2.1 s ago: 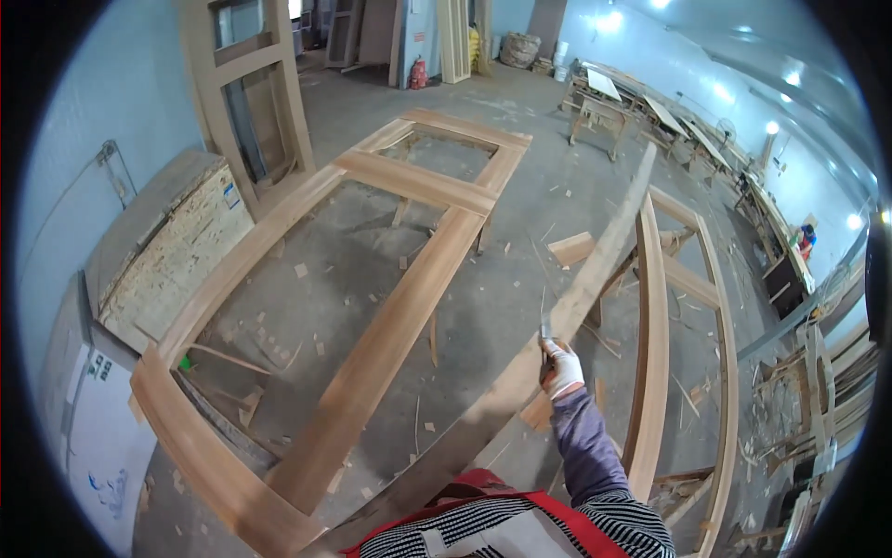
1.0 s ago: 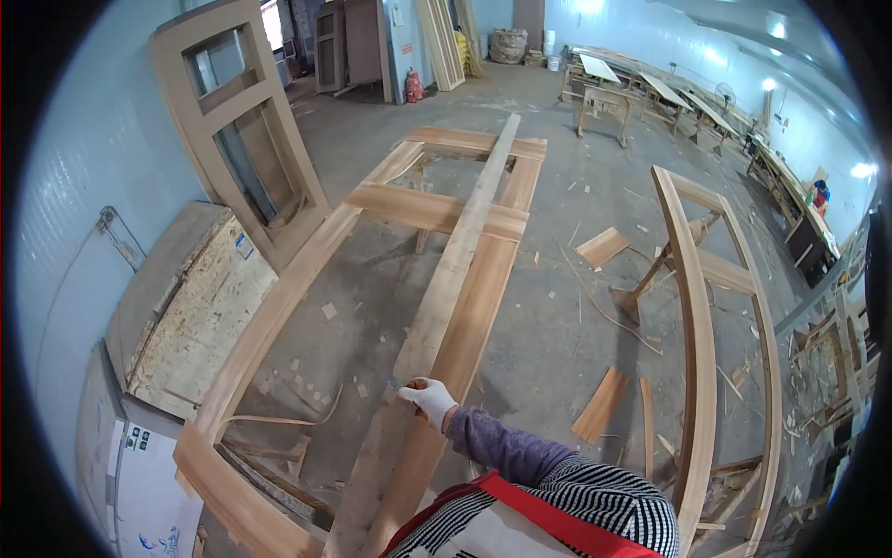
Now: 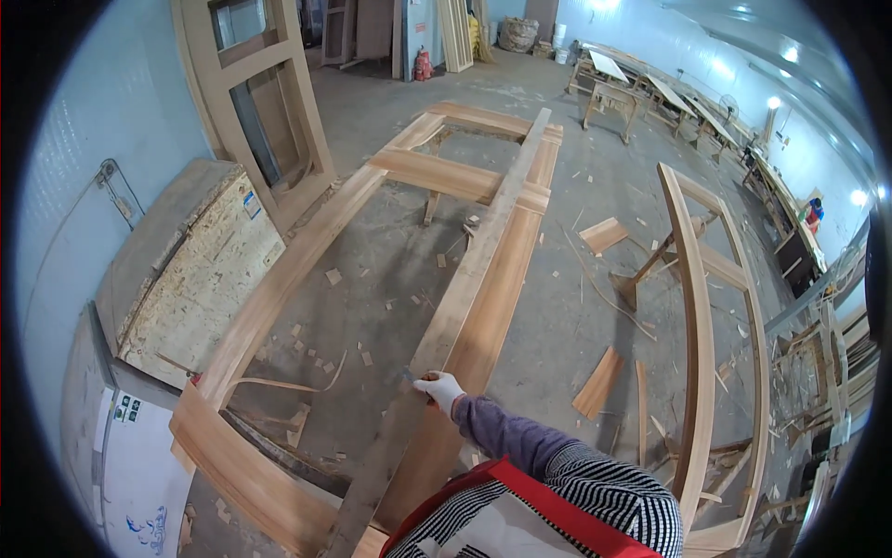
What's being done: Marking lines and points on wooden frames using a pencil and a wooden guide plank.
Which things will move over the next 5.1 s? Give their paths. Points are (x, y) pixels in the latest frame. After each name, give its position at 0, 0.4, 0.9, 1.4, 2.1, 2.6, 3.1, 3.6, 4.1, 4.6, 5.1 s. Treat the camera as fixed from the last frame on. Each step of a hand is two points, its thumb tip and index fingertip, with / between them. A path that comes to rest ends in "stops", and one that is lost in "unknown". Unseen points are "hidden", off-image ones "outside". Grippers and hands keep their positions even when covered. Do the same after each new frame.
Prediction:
long wooden guide plank: (453, 310) (451, 314) (445, 321) (404, 403) (401, 418) (407, 407) (425, 369) (454, 291) (471, 249) (501, 205) (509, 185)
small metal knife: (411, 377) (413, 381) (409, 381) (431, 395) (433, 400) (425, 411) (411, 428) (426, 414) (560, 297) (558, 202) (523, 147)
left hand: outside outside (344, 553)/(312, 542) (359, 532)/(322, 518) (365, 536)/(329, 521) (365, 537)/(331, 521) (363, 541)/(331, 524) (356, 534)/(328, 520) (436, 385)/(409, 373) (512, 213)/(493, 201) (523, 188)/(502, 178)
right hand: (413, 384)/(415, 384) (413, 385)/(414, 386) (408, 383)/(408, 382) (438, 398)/(438, 399) (442, 407)/(444, 404) (435, 413)/(437, 408) (423, 429)/(423, 421) (441, 418)/(439, 412) (568, 301)/(565, 304) (565, 205)/(564, 207) (528, 146)/(526, 145)

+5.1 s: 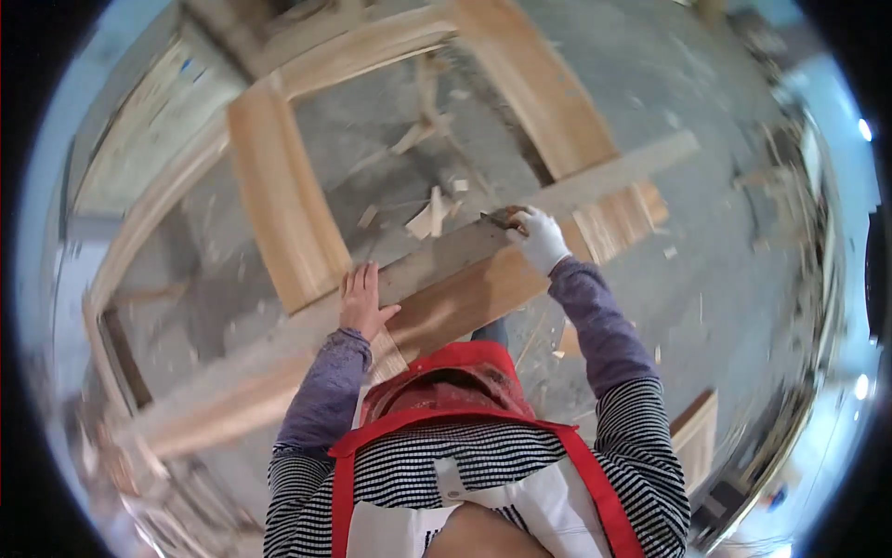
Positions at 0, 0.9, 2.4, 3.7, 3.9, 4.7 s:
long wooden guide plank: (318, 324) (334, 312) (320, 323) (443, 269) (469, 254) (484, 238)
small metal knife: (498, 220) (480, 204) (482, 211) (569, 219) (568, 221) (554, 224)
left hand: (394, 307)/(372, 265) (453, 327)/(427, 304) (431, 260)/(414, 252) (458, 245)/(448, 244) (493, 238)/(487, 234) (498, 229)/(500, 219)
right hand: (510, 228)/(513, 218) (487, 206)/(486, 193) (493, 216)/(496, 210) (561, 228)/(563, 226) (565, 236)/(564, 235) (553, 235)/(553, 228)

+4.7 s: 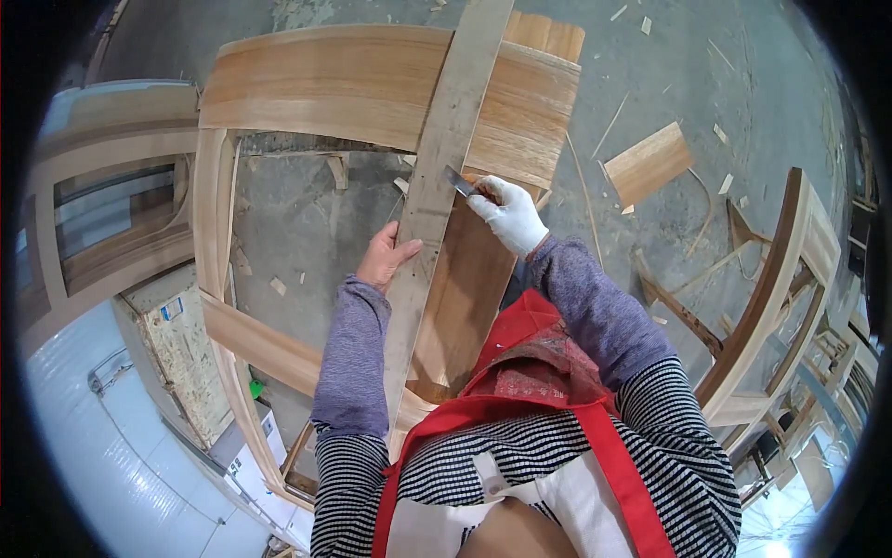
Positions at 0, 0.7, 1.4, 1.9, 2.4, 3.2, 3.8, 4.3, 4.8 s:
long wooden guide plank: (413, 272) (406, 280) (428, 220) (428, 230) (429, 239) (449, 169) (398, 371) (391, 364) (392, 364)
small metal knife: (463, 186) (466, 163) (505, 54) (498, 52) (482, 108) (614, 75) (575, 198) (434, 414) (420, 381)
wide veneer offcut: (523, 114) (523, 114) (523, 114) (523, 114) (523, 114) (571, 48) hidden hidden hidden
left hand: (420, 244)/(419, 225) (418, 243)/(405, 215) (439, 169)/(459, 88) unknown
right hand: (470, 201)/(468, 186) (476, 180)/(477, 175) (500, 62)/(514, 67) (494, 55)/(505, 57) (475, 122)/(486, 121) (610, 89)/(613, 92) (580, 210)/(577, 204) (445, 426)/(444, 415) (418, 390)/(424, 379)

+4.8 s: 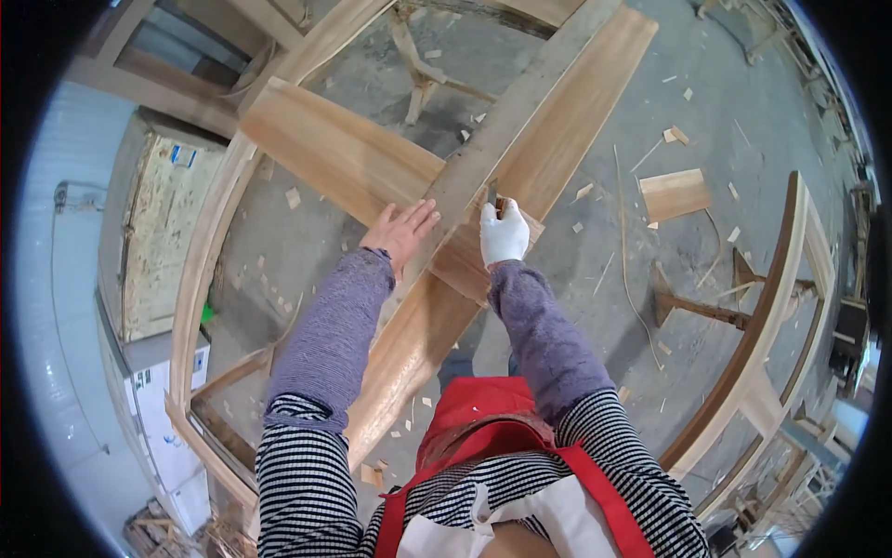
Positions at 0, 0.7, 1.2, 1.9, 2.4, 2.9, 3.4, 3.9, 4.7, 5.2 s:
long wooden guide plank: (443, 209) (460, 200) (463, 201) (459, 203) (340, 374) (340, 374) (292, 462) (292, 461) (282, 470) (279, 484)
small metal knife: (493, 197) (486, 195) (484, 195) (452, 312) (533, 452) (444, 477) (281, 483) (285, 485) (299, 527) (283, 506)
small square veneer offcut: (471, 258) (471, 258) (471, 258) (504, 265) (601, 310) stops
left hand: (392, 279)/(434, 216) (414, 249)/(440, 214) (422, 238)/(443, 212) (408, 256)/(439, 209) (265, 440)/(245, 426) unknown
right hand: (489, 204)/(495, 204) (476, 201)/(489, 204) (473, 202)/(484, 206) (450, 322)/(460, 320) (530, 455)/(531, 456) (446, 484)/(450, 482) (287, 489)/(287, 484) (291, 492)/(290, 486) (302, 533)/(305, 530) (279, 508)/(288, 507)

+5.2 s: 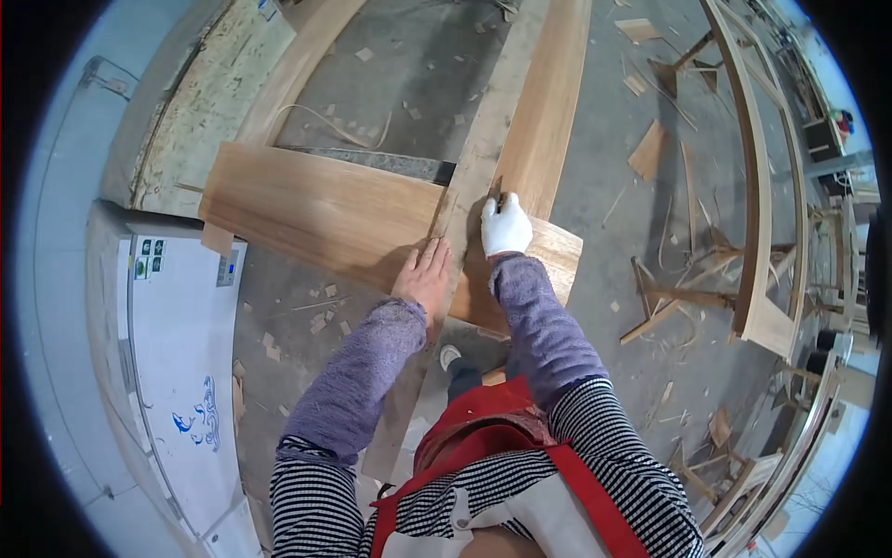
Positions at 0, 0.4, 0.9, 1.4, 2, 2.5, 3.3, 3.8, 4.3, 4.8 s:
small metal knife: (498, 193) (497, 183) (489, 195) (452, 314) (578, 320) (560, 298) (621, 351) (612, 344) (610, 330) (573, 338)
wide veneer offcut: (546, 265) (546, 265) (546, 265) (546, 265) (546, 265) (495, 255) (562, 343) stops
black smartphone: hidden hidden hidden hidden hidden hidden hidden hidden (389, 497) (492, 421)
left hand: (428, 311)/(447, 249) (425, 309)/(448, 253) (426, 308)/(449, 250) (430, 305)/(453, 239) (437, 386)/(433, 362) (417, 476)/(414, 474) (440, 457)/(434, 454) (434, 448)/(426, 442) (376, 527)/(380, 523) (475, 462)/(483, 447)
right hand: (488, 203)/(500, 204) (490, 192)/(501, 197) (485, 201)/(492, 204) (448, 320)/(455, 321) (575, 330)/(580, 319) (562, 306)/(559, 306) (620, 356)/(618, 357) (613, 352)/(614, 351) (611, 324)/(608, 324) (585, 343)/(571, 357)

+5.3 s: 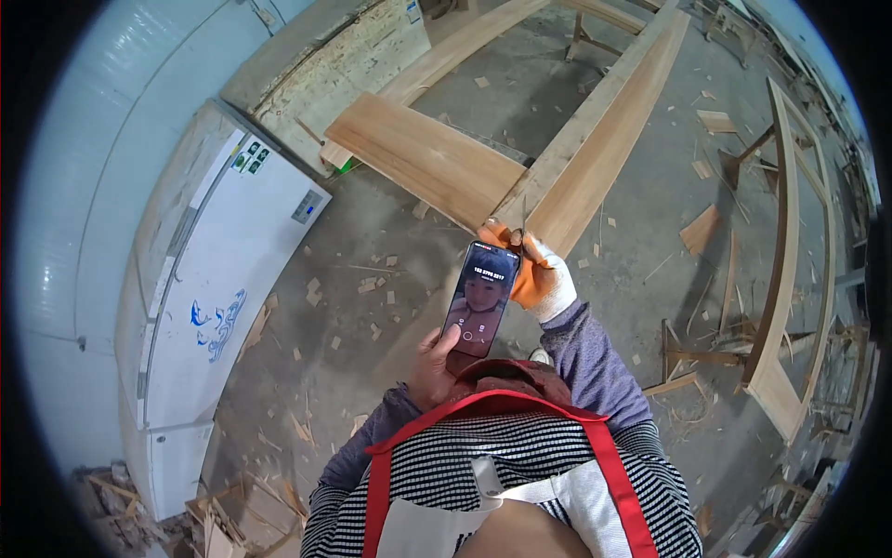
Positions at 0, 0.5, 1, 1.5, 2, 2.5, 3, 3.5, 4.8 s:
long wooden guide plank: (571, 137) (571, 137) (571, 137) (571, 137) (571, 137) (571, 137) (571, 137) (581, 141) (509, 72)
small metal knife: (521, 223) (420, 241) (402, 253) (345, 260) (297, 258) (275, 254) (362, 257) (481, 327) (377, 241)
black smartphone: (481, 299) (385, 306) (372, 314) (315, 303) (272, 301) (255, 296) (283, 273) hidden hidden
left hand: (455, 327)/(471, 317) (368, 331)/(385, 328) (355, 326)/(378, 322) (308, 323)/(331, 307) (261, 315)/(286, 302) (242, 275)/(270, 295) (275, 266)/(304, 273) (267, 278)/(270, 284) (273, 168)/(275, 176)
right hand: (531, 234)/(516, 240) (428, 253)/(415, 258) (411, 262)/(399, 266) (348, 265)/(343, 263) (300, 264)/(294, 265) (278, 259)/(274, 261) (357, 270)/(358, 268) (476, 334)/(476, 331) (376, 238)/(379, 241)

